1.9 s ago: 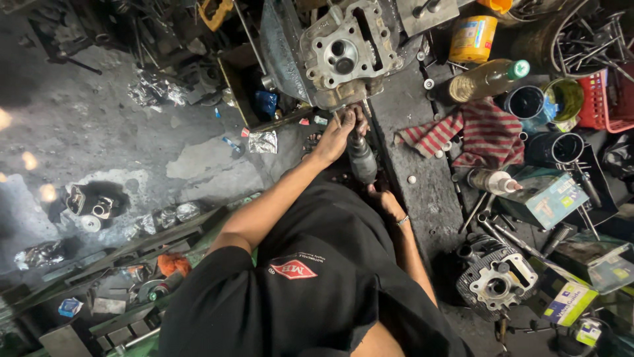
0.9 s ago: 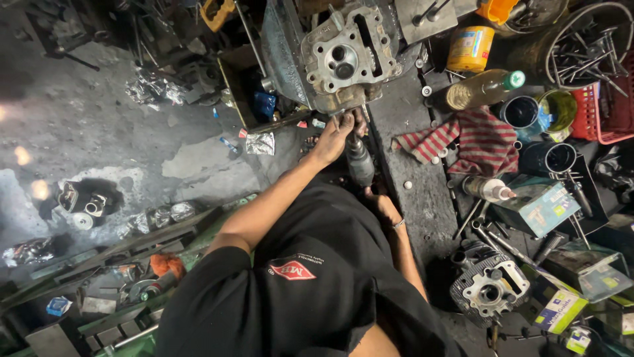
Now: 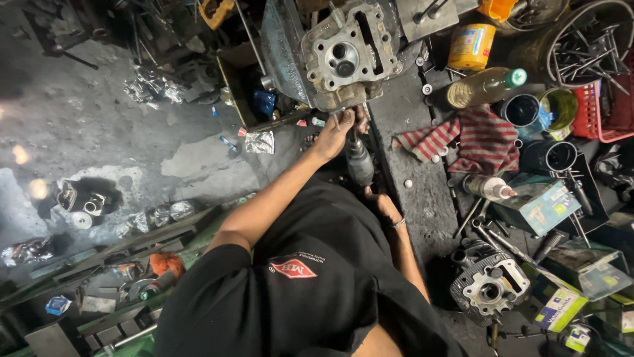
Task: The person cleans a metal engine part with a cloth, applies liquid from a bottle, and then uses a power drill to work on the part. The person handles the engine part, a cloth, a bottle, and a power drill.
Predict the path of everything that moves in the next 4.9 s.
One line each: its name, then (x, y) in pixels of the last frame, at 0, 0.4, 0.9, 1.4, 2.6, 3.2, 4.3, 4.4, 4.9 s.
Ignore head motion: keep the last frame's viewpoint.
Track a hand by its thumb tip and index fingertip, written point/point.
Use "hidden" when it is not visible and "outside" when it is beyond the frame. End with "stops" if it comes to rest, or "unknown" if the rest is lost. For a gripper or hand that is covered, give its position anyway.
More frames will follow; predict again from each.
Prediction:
right hand: (359, 183)/(363, 183) (361, 183)/(364, 177) (360, 183)/(363, 172) (359, 182)/(363, 170) (360, 180)/(362, 175) (359, 181)/(363, 171) (360, 181)/(359, 175) stops

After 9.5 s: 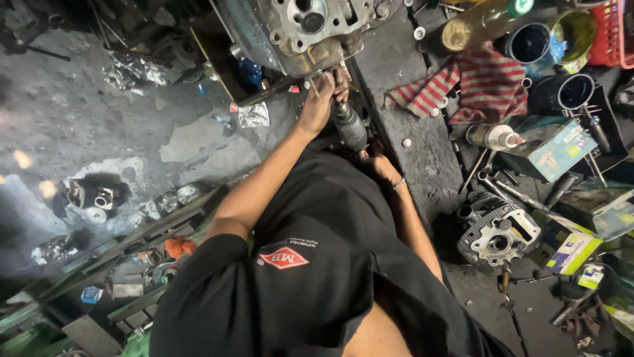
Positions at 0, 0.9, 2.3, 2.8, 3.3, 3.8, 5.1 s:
right hand: (352, 146)/(354, 131) (356, 137)/(349, 147) (350, 144)/(341, 145) (356, 137)/(349, 133) (352, 143)/(347, 136) (352, 144)/(344, 143) (353, 141)/(345, 131)

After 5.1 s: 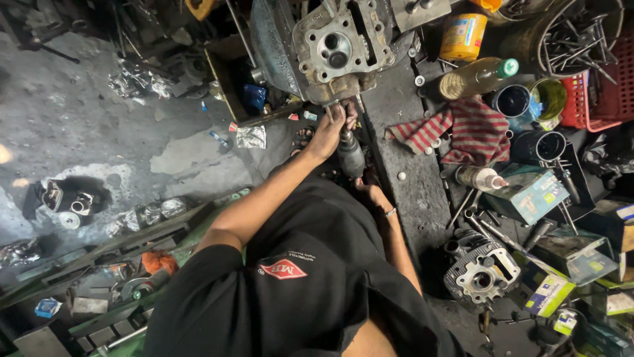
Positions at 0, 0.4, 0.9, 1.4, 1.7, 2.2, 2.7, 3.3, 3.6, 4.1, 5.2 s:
grey power drill: (351, 158) (350, 156) (349, 154) (350, 156) (350, 157) (350, 158) (350, 158) (355, 164) (360, 167) (362, 172) (353, 163)
left hand: (341, 106)/(353, 115) (341, 105)/(353, 107) (342, 104)/(354, 101) (349, 100)/(357, 93) (348, 97)/(359, 95) (338, 90)/(350, 99) (341, 87)/(356, 97) (348, 96)/(357, 108) (355, 105)/(363, 115) (362, 116)/(370, 129) (342, 105)/(357, 112)
right hand: (349, 172)/(343, 162) (345, 175)/(341, 167) (340, 168)/(335, 171) (343, 173)/(341, 168) (344, 175)/(342, 173) (343, 175)/(342, 171) (347, 176)/(346, 176) (353, 183)/(349, 178) (357, 187)/(356, 185) (362, 199)/(360, 186) (349, 183)/(346, 181)

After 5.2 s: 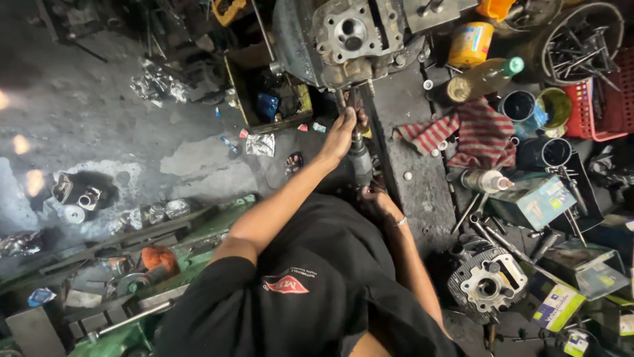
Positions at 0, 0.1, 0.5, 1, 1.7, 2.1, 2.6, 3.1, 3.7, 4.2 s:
left hand: (353, 107)/(367, 115) (352, 106)/(366, 115) (349, 104)/(363, 112) (350, 95)/(362, 99) (358, 89)/(367, 88) (359, 89)/(370, 92) (359, 92)/(368, 95) (360, 93)/(366, 93) (373, 103)/(367, 99) (372, 103)/(367, 97)

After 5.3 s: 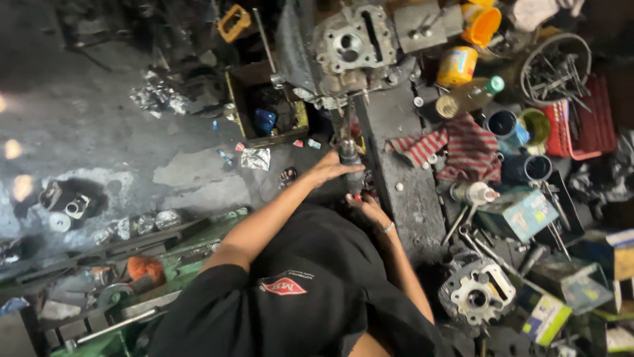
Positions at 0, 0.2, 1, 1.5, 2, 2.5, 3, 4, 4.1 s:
left hand: (365, 169)/(362, 150) (368, 164)/(362, 148) (365, 162)/(359, 150) (364, 162)/(359, 150) (366, 162)/(361, 150) (365, 145)/(359, 129) (352, 105)/(361, 113) (353, 106)/(363, 107) (355, 107)/(364, 107)
right hand: (340, 191)/(342, 193) (335, 190)/(348, 188) (344, 192)/(337, 192) (331, 198)/(333, 206) (327, 193)/(326, 200) (329, 198)/(330, 201) (333, 195)/(337, 201) stops

